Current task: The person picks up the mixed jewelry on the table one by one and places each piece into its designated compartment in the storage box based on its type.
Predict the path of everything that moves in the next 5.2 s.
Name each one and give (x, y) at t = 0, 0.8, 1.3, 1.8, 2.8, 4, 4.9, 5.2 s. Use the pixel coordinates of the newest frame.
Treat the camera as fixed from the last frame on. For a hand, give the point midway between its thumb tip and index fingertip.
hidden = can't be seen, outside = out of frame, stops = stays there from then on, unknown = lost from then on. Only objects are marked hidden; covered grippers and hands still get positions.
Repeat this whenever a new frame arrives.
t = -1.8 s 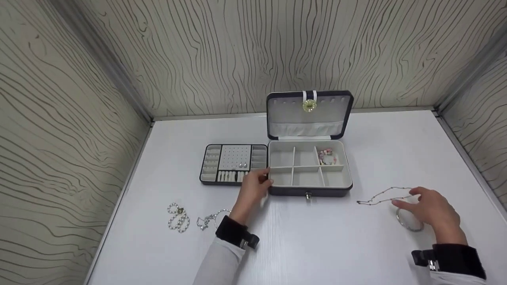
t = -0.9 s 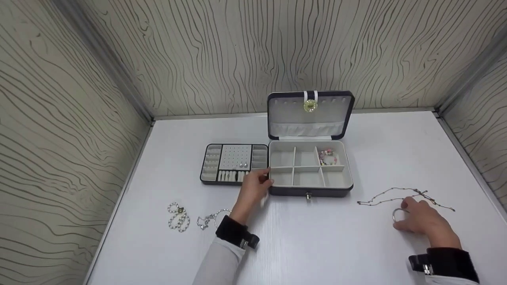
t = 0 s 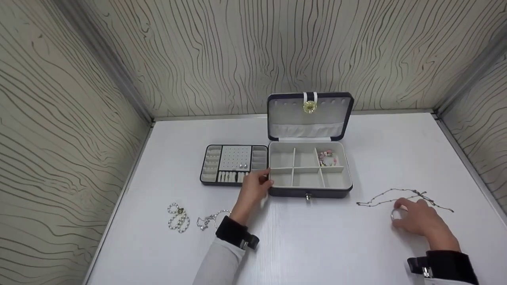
smooth silver bangle: (402, 218) (378, 188) (352, 172) (336, 174) (332, 179) stops
right hand: (400, 222) (374, 194) (351, 177) (337, 179) (329, 185) (333, 181) (351, 168) (352, 167)

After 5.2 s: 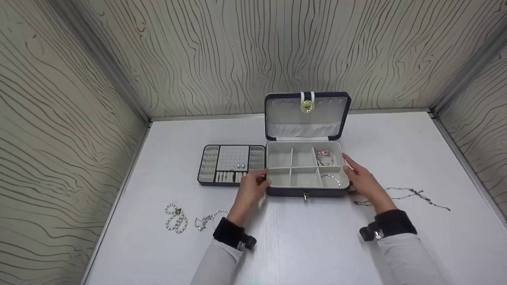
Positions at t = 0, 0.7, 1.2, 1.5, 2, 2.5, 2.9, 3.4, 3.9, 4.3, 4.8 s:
pearl strand with gold clasp: (176, 218) (176, 218) (176, 218) (183, 220) (183, 218) (177, 205) (188, 188) (232, 171) (271, 169) (280, 169) (284, 178)
left hand: (275, 182) (262, 195) (197, 209) (186, 219) (183, 220) (176, 205) (187, 185) (235, 169) (276, 169) (285, 170) (290, 182)

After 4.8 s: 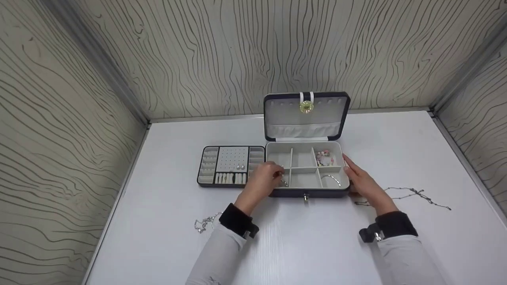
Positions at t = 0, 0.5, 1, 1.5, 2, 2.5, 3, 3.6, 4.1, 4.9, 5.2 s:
textured silver bangle: (218, 216) (218, 216) (218, 216) (218, 216) (218, 216) (218, 216) (223, 221) (229, 214) (232, 207) (277, 187) (289, 177)
left hand: (290, 183) (291, 188) (289, 188) (267, 185) (224, 209) (224, 221) (225, 219) (230, 212) (237, 207) (278, 187) (292, 176)

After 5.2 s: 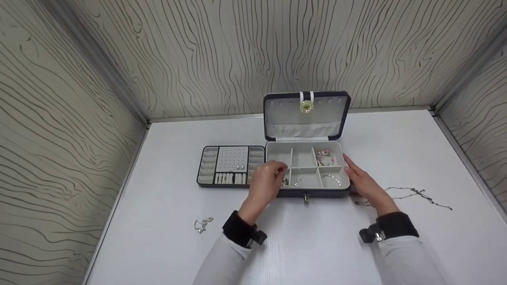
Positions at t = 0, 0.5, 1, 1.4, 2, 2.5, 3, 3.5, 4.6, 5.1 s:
textured silver bangle: (288, 177) (296, 171) (303, 179) stops
silver chain necklace: (203, 225) (203, 225) (203, 225) (203, 225) (203, 225) (203, 225) (203, 225) (203, 225) (202, 225) (199, 214)
left hand: (292, 176) (300, 175) (306, 180) (306, 182) (308, 190) (309, 189) (297, 188) (243, 192) (203, 226) (196, 206)

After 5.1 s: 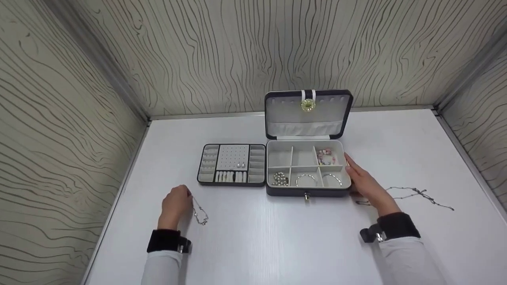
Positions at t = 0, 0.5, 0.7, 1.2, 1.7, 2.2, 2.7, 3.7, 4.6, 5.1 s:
silver chain necklace: (200, 212) (197, 208) (197, 208) (198, 207) (201, 202) (202, 189) (216, 187) (253, 171) (271, 154) (274, 143)
left hand: (197, 204) (196, 200) (200, 204) (200, 204) (211, 196) (210, 191) (223, 188) (260, 170) (278, 151) (282, 138)

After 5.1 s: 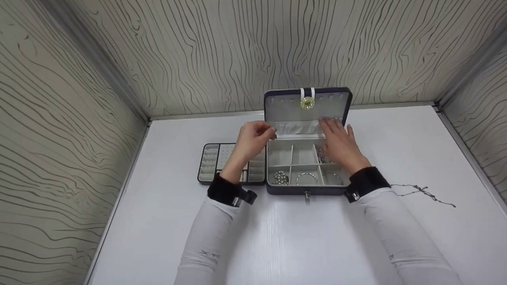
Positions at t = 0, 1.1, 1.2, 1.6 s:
silver chain necklace: (273, 142) (281, 127) (283, 125) (282, 119)
left hand: (281, 137) (291, 118) (292, 117) (294, 109)

